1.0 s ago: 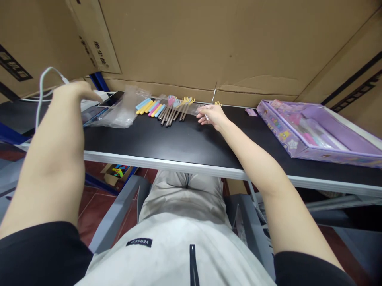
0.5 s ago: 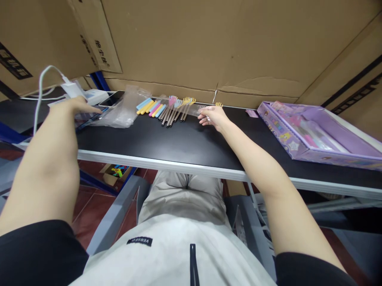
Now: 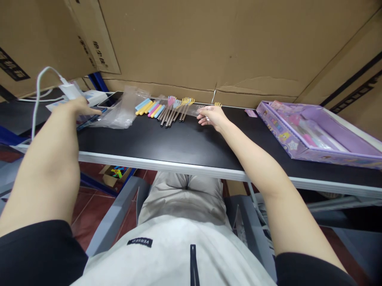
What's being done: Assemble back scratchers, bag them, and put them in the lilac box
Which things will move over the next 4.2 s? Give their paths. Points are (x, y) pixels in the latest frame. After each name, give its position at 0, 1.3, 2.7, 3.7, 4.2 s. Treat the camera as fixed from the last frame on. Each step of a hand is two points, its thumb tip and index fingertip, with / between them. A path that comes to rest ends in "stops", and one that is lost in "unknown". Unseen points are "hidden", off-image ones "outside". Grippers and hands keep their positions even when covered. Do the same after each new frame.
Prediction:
clear plastic sleeve bag: (192, 110) (194, 111) (174, 107) (175, 103) (180, 104)
left hand: (111, 112)/(87, 104) (191, 117)/(198, 107) (189, 115)/(191, 110) (182, 110)/(187, 103) (172, 108)/(175, 105)
right hand: (197, 112)/(197, 112) (194, 112)/(197, 111) (197, 111)/(201, 113) (203, 111)/(205, 108) (208, 111)/(211, 107)

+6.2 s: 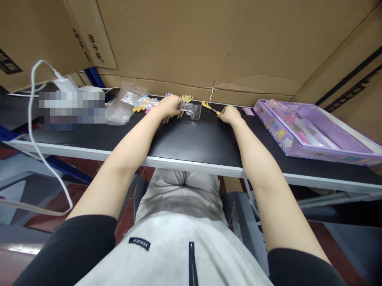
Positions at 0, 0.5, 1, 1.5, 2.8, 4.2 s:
clear plastic sleeve bag: (160, 104) (153, 101) (152, 100) (154, 101) (159, 101) (167, 102)
yellow back scratcher: (215, 110) (214, 95) (206, 108) (201, 107) (190, 108) (189, 106)
left hand: (177, 112)/(179, 111) (178, 113)/(175, 108) (178, 114)/(175, 106) (181, 115)/(178, 107) (185, 116)/(186, 110) (175, 107)/(176, 103)
right hand: (218, 117)/(220, 114) (218, 102)/(221, 102) (211, 106)/(216, 107) (207, 106)/(212, 107) (197, 111)/(197, 110) (198, 112)/(201, 107)

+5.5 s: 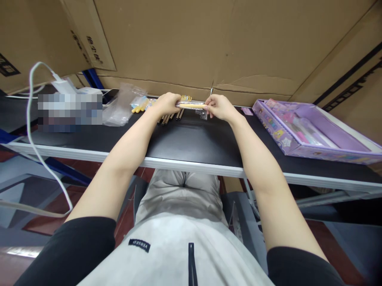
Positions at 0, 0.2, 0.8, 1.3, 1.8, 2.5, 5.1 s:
clear plastic sleeve bag: (171, 104) (171, 104) (172, 104) (173, 104) (173, 105) (197, 119) (208, 114)
yellow back scratcher: (182, 105) (182, 105) (182, 106) (182, 107) (182, 107) (195, 120) (206, 115)
left hand: (177, 109)/(178, 107) (178, 110)/(179, 107) (179, 110)/(180, 108) (179, 110)/(181, 108) (179, 111)/(181, 109) (193, 118)/(195, 117) unknown
right hand: (198, 110)/(203, 108) (198, 111)/(201, 108) (195, 110)/(201, 108) (195, 109)/(201, 109) (199, 109)/(205, 109) (188, 123)/(197, 120) (209, 115)/(211, 108)

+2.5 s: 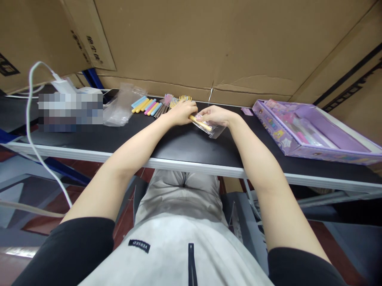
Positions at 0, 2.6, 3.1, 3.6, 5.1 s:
clear plastic sleeve bag: (197, 119) (208, 114) (208, 115) (208, 114) (204, 119)
yellow back scratcher: (195, 120) (206, 115) (205, 116) (206, 116) (202, 119)
right hand: (188, 123)/(197, 120) (209, 115)/(211, 108) (209, 115)/(211, 109) (209, 116)/(210, 111) (233, 114)/(228, 113)

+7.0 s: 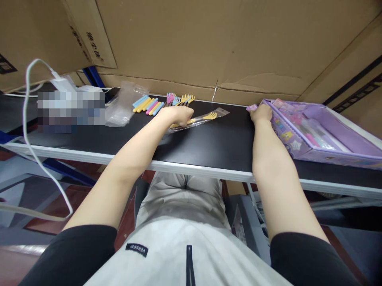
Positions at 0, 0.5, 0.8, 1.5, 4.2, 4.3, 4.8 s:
clear plastic sleeve bag: (199, 120) (199, 120) (199, 120) (199, 120) (187, 122) stops
yellow back scratcher: (196, 120) (197, 120) (197, 120) (196, 120) (182, 123) stops
small purple label card: (251, 108) (251, 108) (253, 107) (258, 100) (228, 104) stops
left hand: (180, 127)/(188, 123) (180, 127)/(188, 122) (181, 127)/(188, 122) (180, 127)/(188, 122) (217, 121)/(223, 106) unknown
right hand: (249, 111)/(253, 108) (250, 112)/(254, 110) (254, 112)/(262, 106) (260, 103)/(253, 102) (225, 104)/(230, 102) (227, 104)/(230, 101) (231, 104)/(232, 103)

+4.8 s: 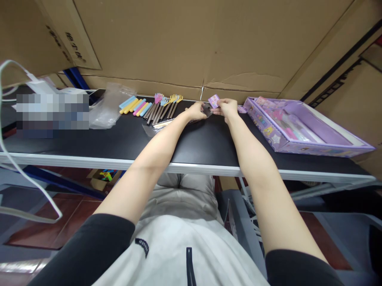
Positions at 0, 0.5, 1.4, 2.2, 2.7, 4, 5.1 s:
small purple label card: (214, 102) (212, 104) (208, 105) (208, 105) (207, 108) (210, 108) (207, 110)
right hand: (217, 102)/(217, 101) (216, 107)/(216, 102) (208, 110)/(214, 102) (208, 110)/(213, 102) (208, 111)/(210, 103) (209, 104)/(210, 102) (210, 106)/(209, 106)

